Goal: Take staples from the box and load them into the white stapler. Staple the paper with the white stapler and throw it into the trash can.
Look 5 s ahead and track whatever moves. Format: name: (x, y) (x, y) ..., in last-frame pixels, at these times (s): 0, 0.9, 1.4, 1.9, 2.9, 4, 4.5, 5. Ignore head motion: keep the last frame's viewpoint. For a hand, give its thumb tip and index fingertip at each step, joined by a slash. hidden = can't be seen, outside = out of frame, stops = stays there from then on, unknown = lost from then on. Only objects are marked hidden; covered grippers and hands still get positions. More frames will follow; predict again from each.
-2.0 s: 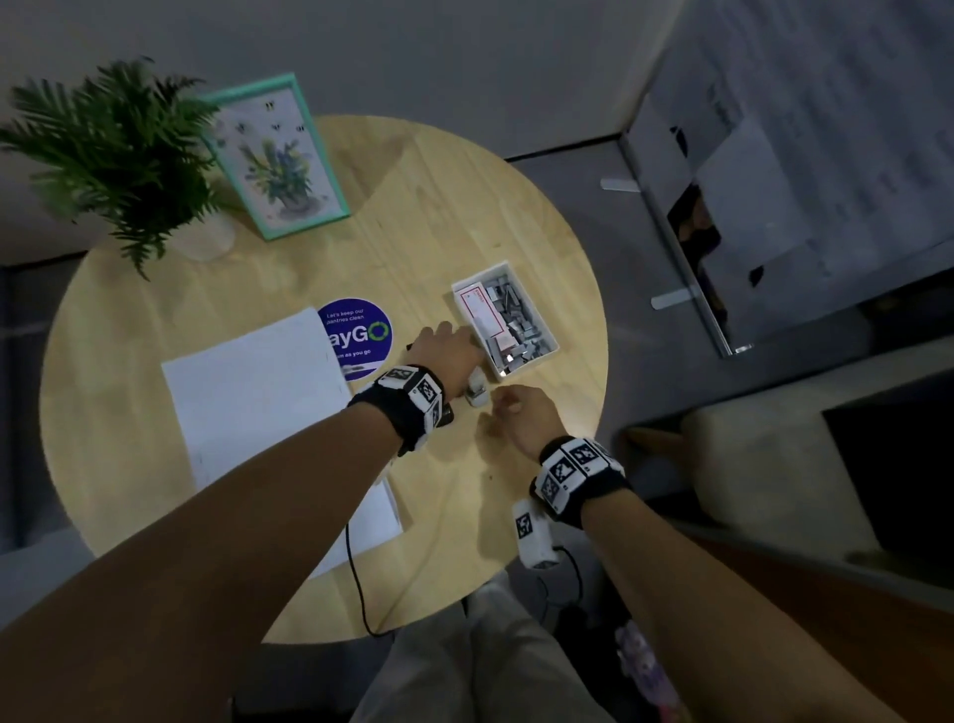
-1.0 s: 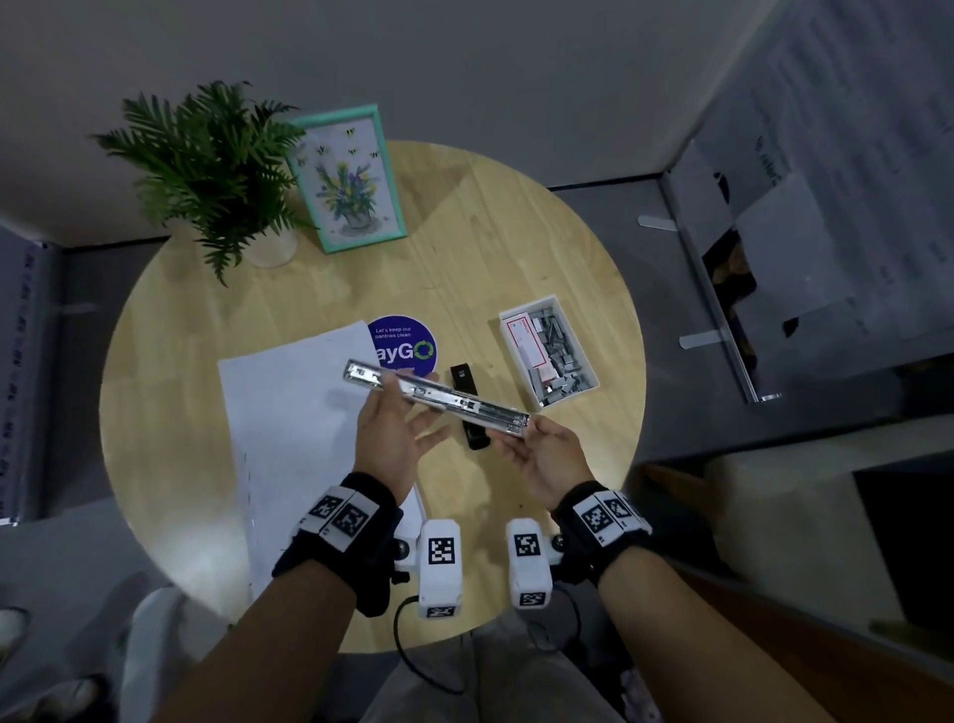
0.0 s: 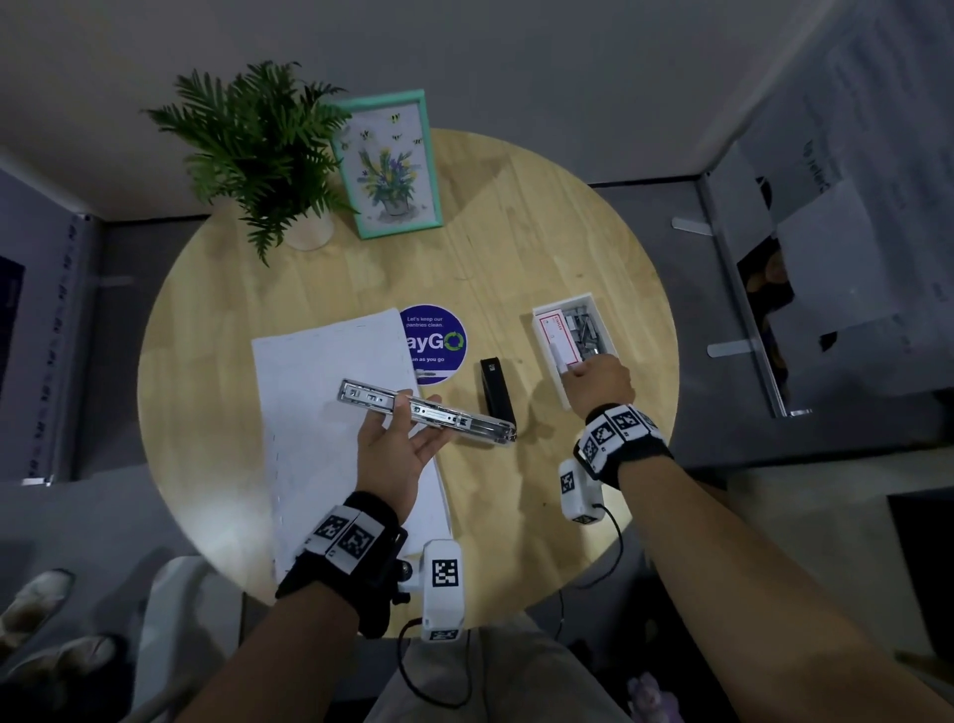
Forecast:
white stapler: (428, 411) (401, 390) (397, 398) (400, 400) (411, 428) (424, 478) (458, 441) (407, 269)
white paper sheet: (343, 440) (343, 440) (343, 440) (343, 440) (343, 440) (348, 444) (323, 438) (341, 520)
left hand: (405, 395)/(416, 390) (378, 376)/(403, 371) (369, 382)/(399, 375) (374, 384)/(402, 374) (370, 408)/(381, 392) (294, 437)/(265, 436) (235, 419)/(238, 420) (357, 409)/(355, 409)
right hand: (570, 372)/(574, 381) (496, 398)/(493, 389) (494, 401)/(484, 392) (500, 405)/(482, 396) (492, 419)/(468, 424) (411, 504)/(425, 492) (432, 465)/(442, 448) (339, 242)/(389, 231)

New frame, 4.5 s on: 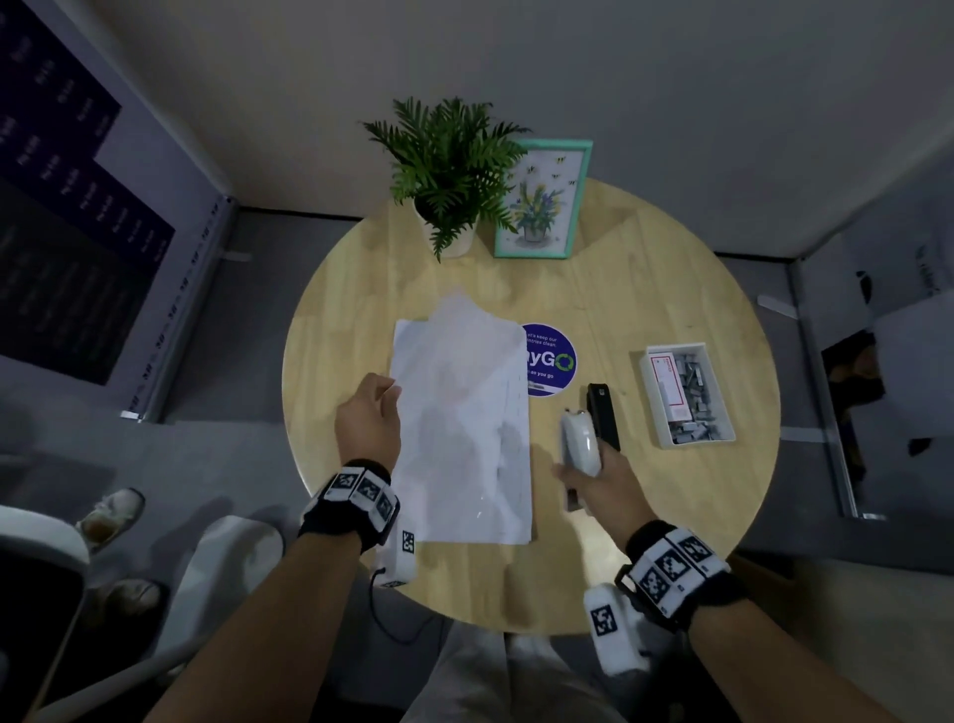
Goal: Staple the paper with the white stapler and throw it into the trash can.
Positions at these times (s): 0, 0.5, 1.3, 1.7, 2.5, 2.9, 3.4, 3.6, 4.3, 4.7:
white stapler: (580, 447) (665, 273) (646, 296) (646, 299) (674, 405) (665, 441) (680, 445) (679, 445) (681, 439) (645, 411)
white paper sheet: (462, 417) (524, 474) (536, 498) (535, 501) (681, 332) (717, 357) (728, 351) (731, 358) (607, 410) (520, 449)
left hand: (391, 384)/(388, 387) (547, 388)/(538, 389) (591, 391)/(576, 391) (609, 405)/(581, 397) (582, 385)/(596, 382) (583, 393)/(597, 395) (606, 402)/(611, 407) (610, 406)/(616, 411) (558, 407)/(557, 399) (477, 409)/(480, 406)
right hand: (553, 464)/(561, 451) (625, 244)/(640, 244) (619, 258)/(625, 290) (613, 264)/(623, 295) (625, 370)/(647, 351) (623, 403)/(646, 372) (637, 401)/(671, 372) (639, 402)/(664, 374) (698, 363)/(660, 375) (638, 420)/(654, 415)

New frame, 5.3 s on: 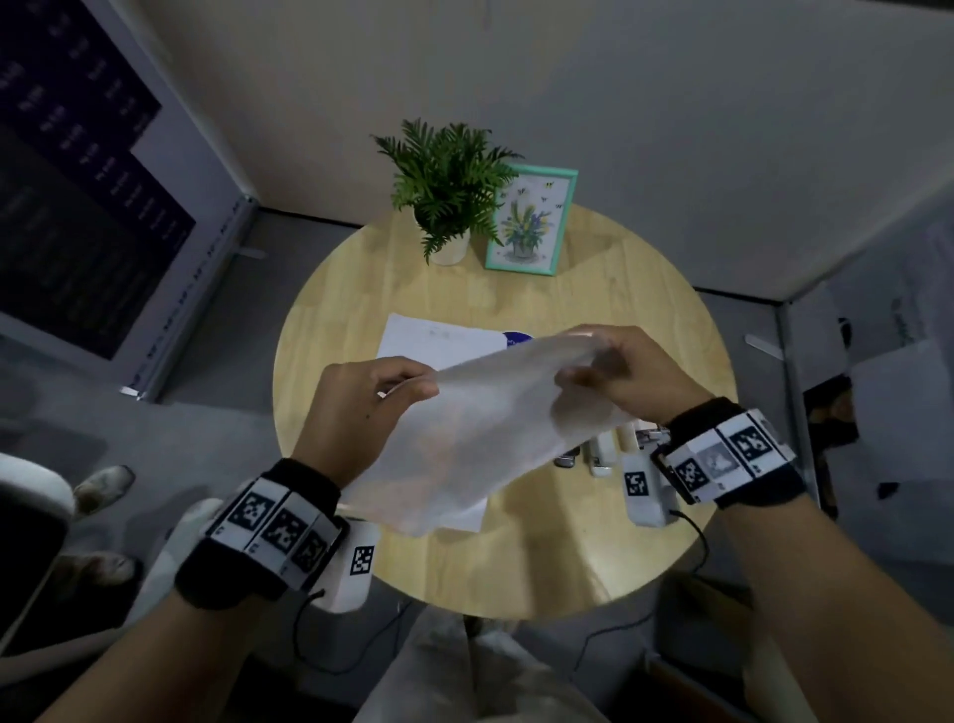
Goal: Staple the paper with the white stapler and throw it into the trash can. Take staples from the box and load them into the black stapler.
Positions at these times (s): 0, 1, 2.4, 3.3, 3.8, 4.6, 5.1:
black stapler: (568, 455) (568, 455) (568, 455) (569, 442) (596, 441) (548, 425) (507, 434)
white paper sheet: (480, 429) (76, 309) hidden hidden hidden hidden hidden
left hand: (431, 380)/(435, 384) (16, 354)/(14, 359) (237, 299)/(251, 293) (573, 432)/(579, 428) (583, 422)/(589, 415) (512, 394)/(526, 396) (481, 406)/(492, 409)
right hand: (561, 370)/(549, 353) (352, 415)/(380, 370) (386, 412)/(415, 380) (651, 510)/(644, 493) (627, 437)/(616, 431) (637, 435)/(628, 438) (676, 385)/(674, 386)

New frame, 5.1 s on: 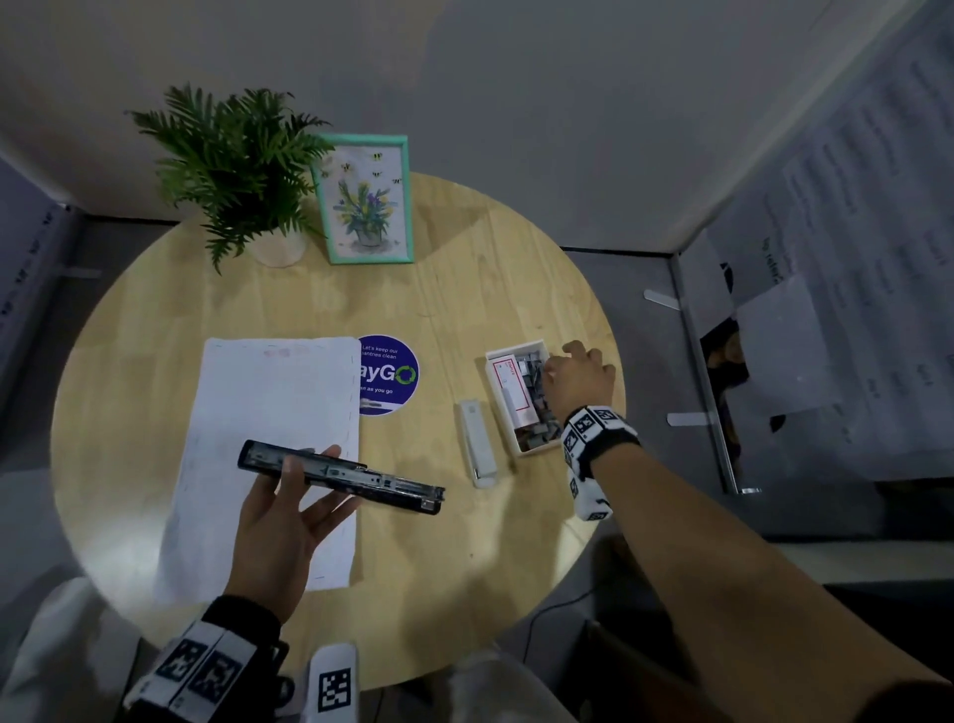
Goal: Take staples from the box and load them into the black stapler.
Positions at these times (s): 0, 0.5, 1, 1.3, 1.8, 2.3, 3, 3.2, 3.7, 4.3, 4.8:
black stapler: (341, 477) (355, 470) (373, 441) (399, 420) (396, 415) (392, 412) (390, 417) (393, 421) (399, 434) (397, 448) (389, 457)
strip of staples: hidden hidden (552, 378) (488, 430) (474, 425) (470, 421) (467, 427) (466, 430) (470, 446) (467, 461) (464, 464)
left hand: (289, 455)/(318, 449) (311, 450)/(336, 440) (324, 415)/(350, 407) (336, 395)/(372, 388) (340, 388)/(378, 379) (335, 386)/(375, 380) (335, 394)/(375, 385) (337, 397)/(378, 388) (341, 412)/(378, 401) (343, 425)/(380, 415) (332, 435)/(373, 426)
right hand: (551, 370)/(553, 370) (547, 377)/(552, 385) (553, 391)/(558, 385) (499, 441)/(494, 429) (482, 435)/(475, 426) (482, 427)/(475, 415) (474, 435)/(470, 422) (473, 440)/(468, 430) (477, 452)/(471, 443) (472, 469)/(464, 460) (473, 473)/(461, 462)

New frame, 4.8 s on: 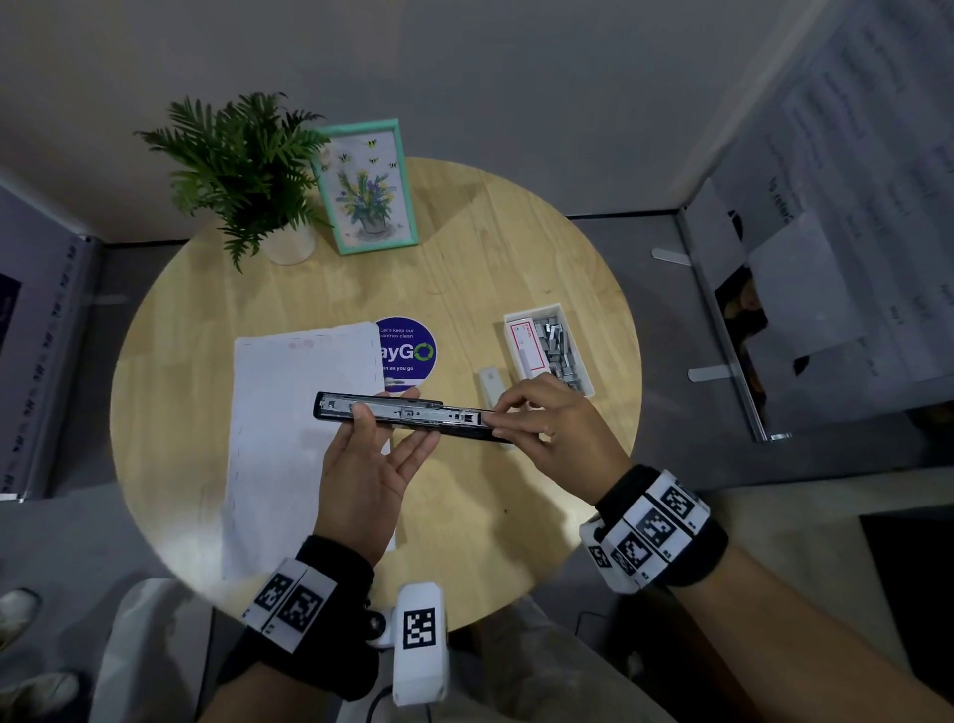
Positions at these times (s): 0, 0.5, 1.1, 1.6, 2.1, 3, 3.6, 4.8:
black stapler: (417, 416) (412, 409) (400, 392) (401, 400) (402, 381) (419, 397) (410, 427) (410, 400)
strip of staples: (487, 417) (485, 410) (477, 399) (479, 409) hidden hidden hidden hidden
left hand: (363, 400)/(399, 390) (357, 393)/(396, 385) (347, 376)/(386, 368) (345, 382)/(386, 374) (324, 365)/(361, 353) (355, 379)/(392, 370) (346, 412)/(384, 403) (351, 388)/(382, 380)
right hand: (497, 425)/(484, 416) (498, 419)/(485, 408) (491, 410)/(478, 395) (488, 416)/(475, 400) (517, 375)/(517, 340) (497, 403)/(502, 375) (488, 438)/(492, 416) (564, 360)/(574, 368)

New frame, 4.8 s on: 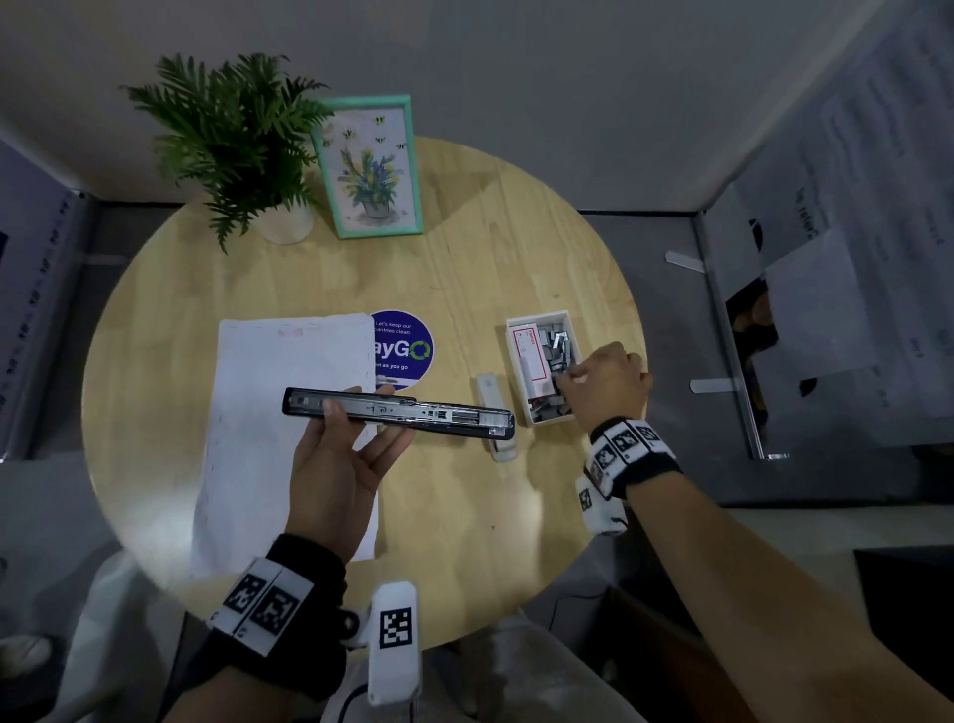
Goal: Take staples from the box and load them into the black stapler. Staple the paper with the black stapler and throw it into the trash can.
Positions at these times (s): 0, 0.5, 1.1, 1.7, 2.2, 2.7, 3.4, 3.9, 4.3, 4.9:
black stapler: (398, 413) (411, 387) (400, 382) (399, 385) (404, 387) (412, 393) (459, 422) (440, 488) (403, 488) (443, 355)
white paper sheet: (289, 438) (289, 438) (289, 438) (289, 438) (289, 438) (289, 438) (289, 438) (289, 438) (299, 441) (322, 444)
left hand: (333, 397)/(369, 390) (353, 377)/(387, 365) (341, 378)/(371, 360) (340, 382)/(365, 360) (346, 383)/(375, 364) (336, 385)/(375, 368) (430, 415)/(432, 366) (370, 463)/(402, 408) (246, 494)/(173, 494) (194, 435)/(228, 408)
right hand: (567, 373)/(577, 382) (498, 382)/(499, 379) (472, 371)/(475, 379) (474, 374)/(484, 387) (479, 377)/(505, 389) (532, 385)/(519, 362) (509, 424)/(484, 400) (416, 477)/(424, 479) (377, 480)/(394, 483) (402, 365)/(413, 334)

